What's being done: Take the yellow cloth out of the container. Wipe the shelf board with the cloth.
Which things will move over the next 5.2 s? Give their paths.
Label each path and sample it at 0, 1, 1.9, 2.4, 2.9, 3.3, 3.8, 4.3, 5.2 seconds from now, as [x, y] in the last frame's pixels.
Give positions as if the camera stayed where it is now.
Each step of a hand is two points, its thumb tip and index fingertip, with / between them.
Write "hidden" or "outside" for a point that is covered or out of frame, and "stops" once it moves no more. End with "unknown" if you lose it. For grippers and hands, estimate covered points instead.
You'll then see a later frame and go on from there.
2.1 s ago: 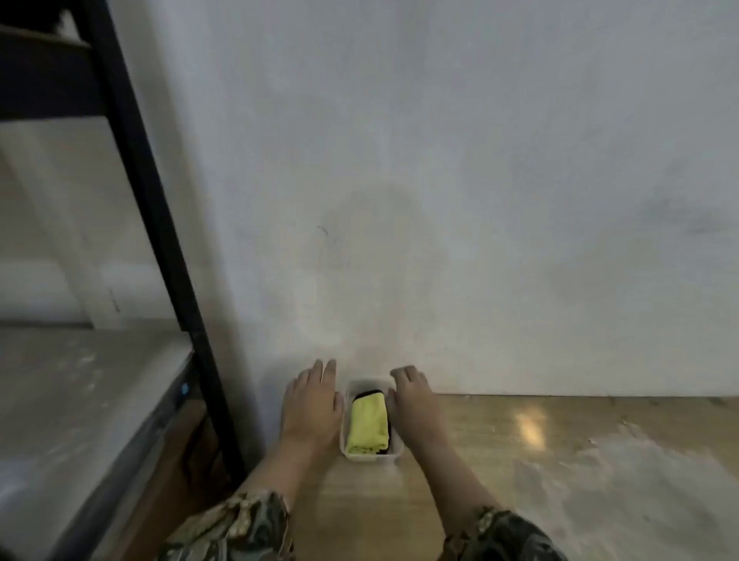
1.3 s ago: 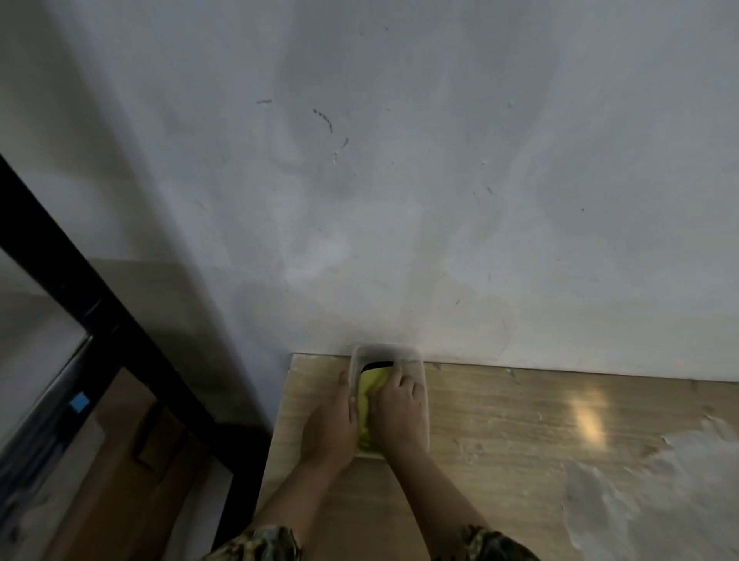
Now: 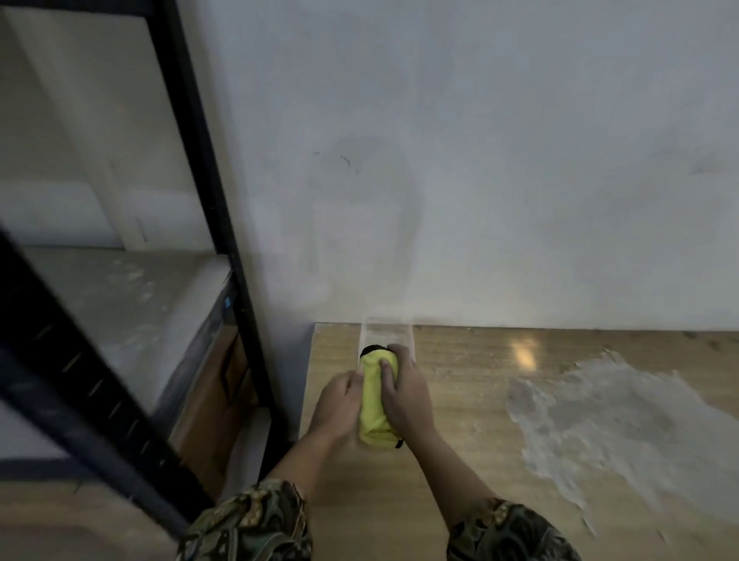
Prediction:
yellow and black cloth: [376, 397] outside outside outside outside outside outside outside outside
left hand: [361, 367]/[368, 390] outside outside outside outside outside outside outside outside
right hand: [383, 360]/[384, 347] outside outside outside outside outside outside outside outside

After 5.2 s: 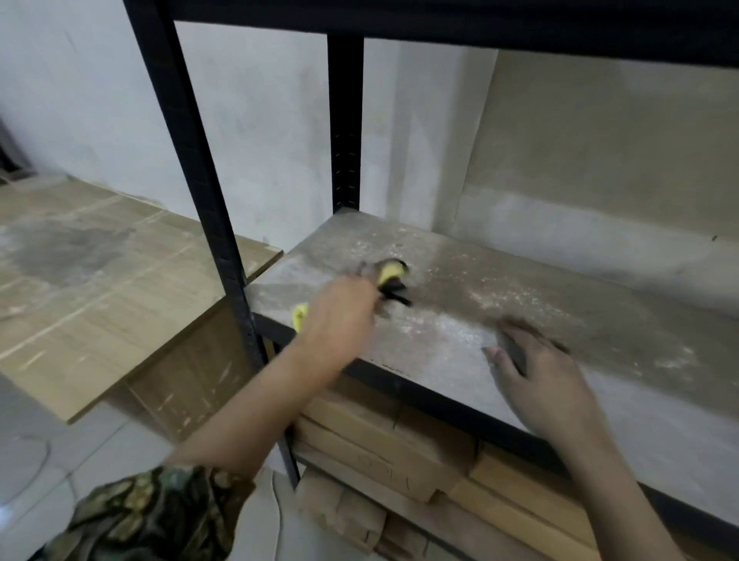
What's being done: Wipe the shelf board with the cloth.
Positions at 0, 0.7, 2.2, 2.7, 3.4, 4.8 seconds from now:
yellow and black cloth: [372, 287] [330, 254] [341, 230] [368, 197] [382, 207] [413, 215]
left hand: [361, 292]/[370, 261] [325, 241]/[330, 225] [339, 228]/[335, 222] [368, 203]/[380, 185] [385, 210]/[403, 197] [344, 286]/[346, 256]
right hand: [489, 343]/[500, 320] [494, 342]/[502, 327] [494, 341]/[502, 319] [497, 341]/[503, 316] [498, 339]/[503, 317] [415, 219]/[417, 206]

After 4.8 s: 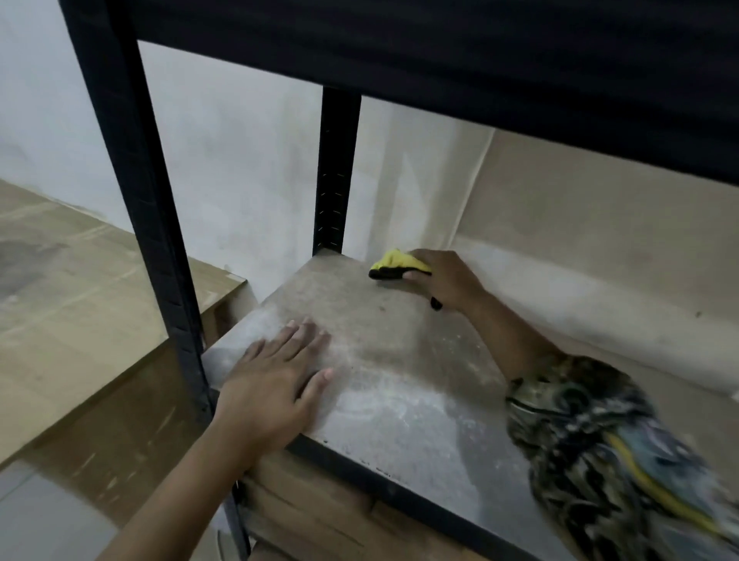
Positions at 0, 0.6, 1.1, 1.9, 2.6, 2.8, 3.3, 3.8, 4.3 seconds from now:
yellow and black cloth: [402, 267] [400, 328] [380, 424] [464, 384] [479, 440] [458, 426] [447, 440] [588, 400] [587, 373]
left hand: [330, 369]/[329, 319] [313, 363]/[330, 320] [310, 363]/[330, 325] [305, 357]/[328, 329] [344, 376]/[351, 337] [380, 395]/[393, 356] [413, 397]/[429, 363] [427, 426]/[440, 370] [422, 416]/[432, 359]
right hand: [404, 273]/[406, 257] [408, 340]/[397, 300] [397, 432]/[375, 398] [471, 381]/[457, 353] [479, 433]/[479, 391] [446, 443]/[453, 396] [430, 462]/[434, 401] [595, 423]/[592, 403] [593, 389]/[586, 356]

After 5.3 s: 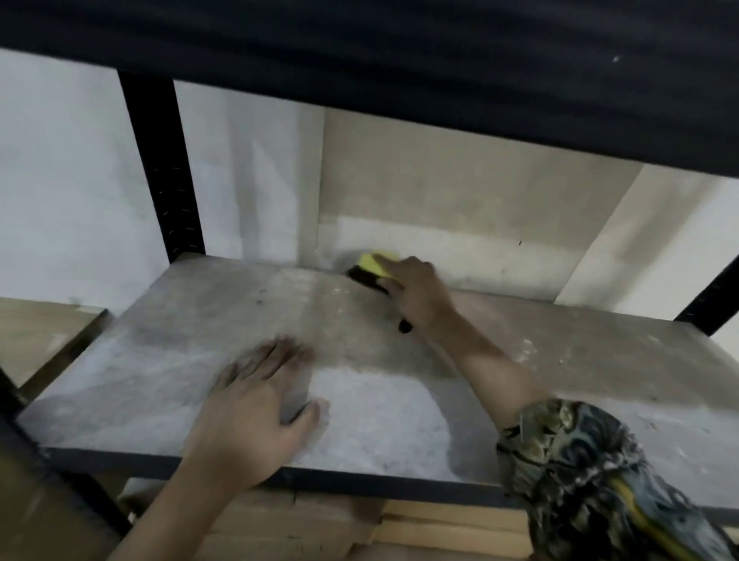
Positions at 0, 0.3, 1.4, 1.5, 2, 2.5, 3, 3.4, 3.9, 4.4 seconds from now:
yellow and black cloth: [375, 272] [343, 283] [258, 252] [198, 264] [169, 284] [193, 257] [237, 266] [249, 344] [261, 360] [311, 325]
left hand: [322, 399]/[310, 336] [260, 402]/[252, 327] [233, 406]/[210, 361] [232, 407]/[209, 361] [231, 407]/[209, 358] [231, 402]/[210, 354] [228, 404]/[208, 349] [227, 411]/[197, 365] [192, 393]/[199, 353] [193, 402]/[199, 349]
right hand: [380, 278]/[378, 258] [349, 296]/[348, 269] [262, 256]/[259, 232] [210, 275]/[197, 247] [184, 292]/[164, 272] [190, 268]/[187, 247] [240, 272]/[229, 248] [262, 349]/[229, 335] [273, 374]/[253, 346] [316, 343]/[304, 311]

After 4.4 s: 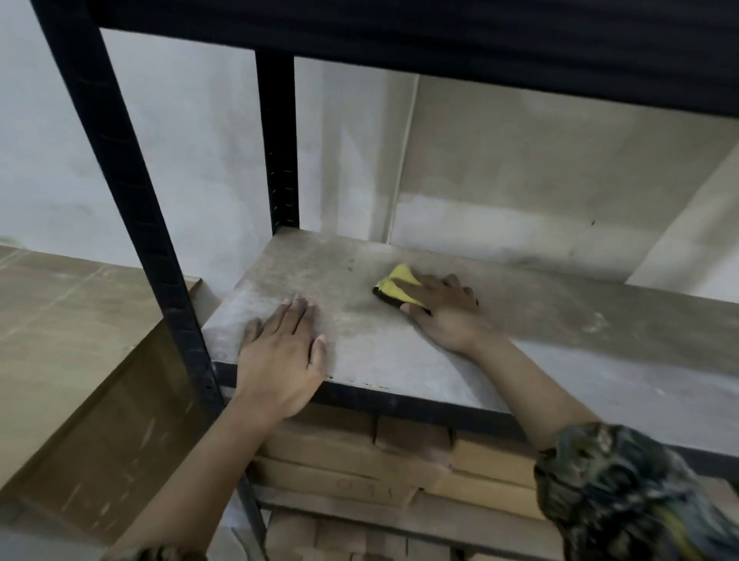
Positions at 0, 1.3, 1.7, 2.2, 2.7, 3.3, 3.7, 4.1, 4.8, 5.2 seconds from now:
yellow and black cloth: [400, 288] [560, 357] [593, 276] [555, 264] [515, 267] [474, 240] [461, 240] [424, 254] [354, 253] [410, 305]
left hand: [322, 336]/[312, 301] [542, 366]/[518, 316] [565, 369]/[526, 317] [559, 363]/[520, 319] [494, 346]/[444, 296] [493, 346]/[439, 291] [490, 347]/[432, 291] [427, 334]/[377, 284] [421, 333]/[370, 286] [406, 332]/[367, 291]
right hand: [405, 303]/[393, 276] [565, 370]/[545, 333] [600, 279]/[599, 274] [560, 273]/[551, 254] [524, 278]/[510, 257] [480, 247]/[473, 230] [468, 242]/[463, 228] [430, 259]/[419, 238] [364, 262]/[347, 242] [416, 315]/[393, 285]

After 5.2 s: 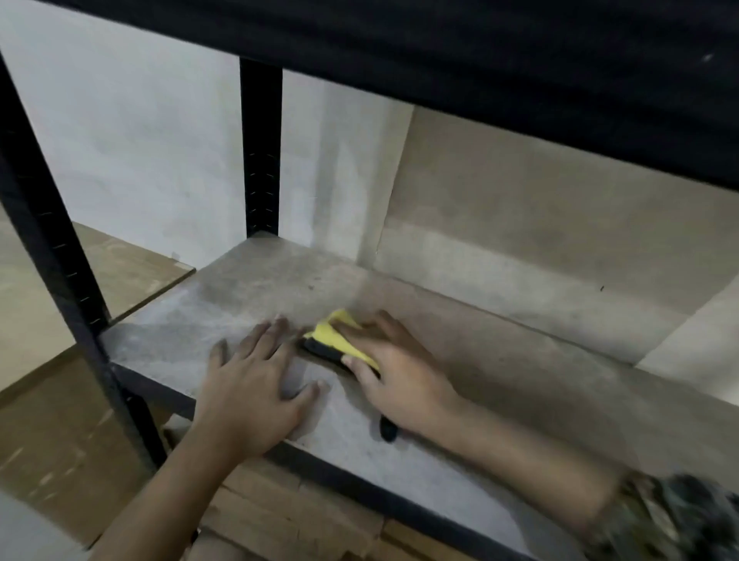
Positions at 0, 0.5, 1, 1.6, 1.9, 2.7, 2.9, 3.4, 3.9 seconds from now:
yellow and black cloth: [341, 344] [435, 277] [392, 316] [355, 355] [393, 402] [454, 324] [474, 295] [495, 303] [534, 319]
left hand: [321, 376]/[305, 318] [325, 378]/[310, 317] [315, 372]/[305, 321] [297, 365]/[314, 326] [307, 363]/[313, 319] [482, 438]/[446, 354] [483, 439]/[445, 357] [485, 440]/[445, 358] [477, 435]/[441, 356]
right hand: [344, 357]/[328, 317] [450, 284]/[441, 263] [394, 327]/[383, 298] [364, 371]/[348, 336] [395, 420]/[379, 369] [467, 335]/[452, 308] [482, 297]/[479, 280] [503, 315]/[498, 292] [550, 334]/[531, 308]

